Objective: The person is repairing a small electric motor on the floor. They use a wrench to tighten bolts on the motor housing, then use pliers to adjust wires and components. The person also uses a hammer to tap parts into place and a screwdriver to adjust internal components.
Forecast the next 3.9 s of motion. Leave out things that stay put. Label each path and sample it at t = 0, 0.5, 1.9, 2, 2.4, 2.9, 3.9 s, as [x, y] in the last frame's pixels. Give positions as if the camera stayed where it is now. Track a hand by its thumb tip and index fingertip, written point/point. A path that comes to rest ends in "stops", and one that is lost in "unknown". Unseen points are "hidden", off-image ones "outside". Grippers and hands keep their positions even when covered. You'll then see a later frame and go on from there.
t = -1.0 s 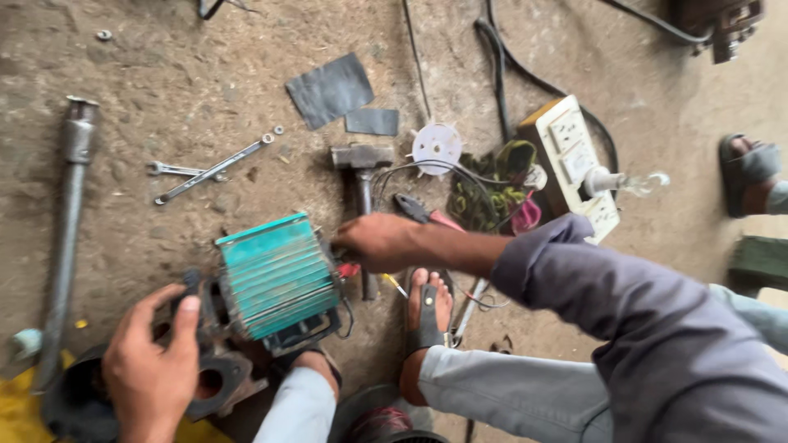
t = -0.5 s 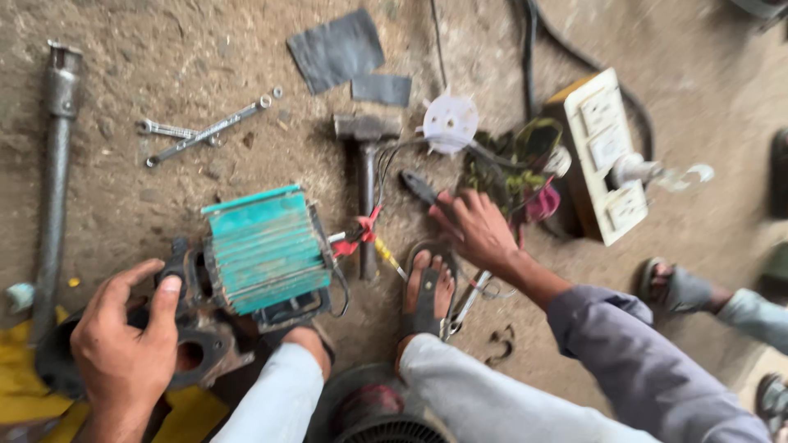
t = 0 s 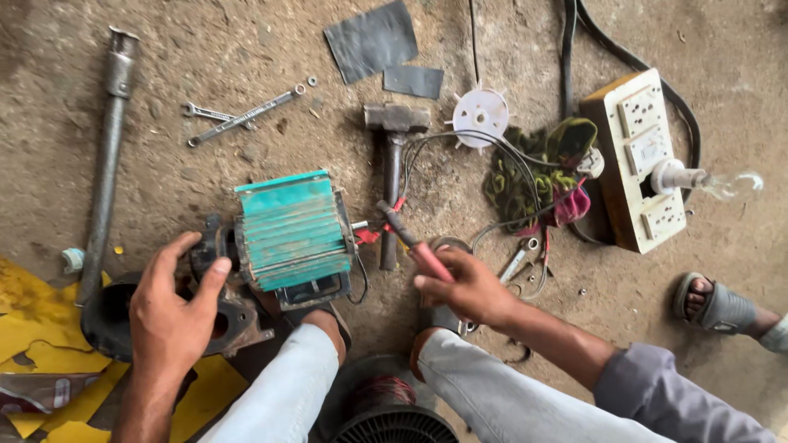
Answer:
teal electric pump motor: [283, 240] [280, 243] [283, 239] [284, 240] [283, 240] [283, 232] [271, 182]
red-handled pliers: [416, 246] [384, 266] [379, 270] [376, 268] [375, 264] [383, 261] [382, 195]
left hand: [224, 264]/[191, 237] [222, 262]/[190, 236] [234, 259]/[203, 232] [235, 258]/[203, 232] [237, 261]/[211, 235] [212, 320]/[194, 282] [180, 220]/[146, 214]
right hand: [420, 283]/[425, 272] [386, 301]/[384, 284] [371, 319]/[382, 291] [372, 314]/[378, 294] [365, 306]/[370, 307] [381, 311]/[385, 290] [371, 218]/[400, 232]

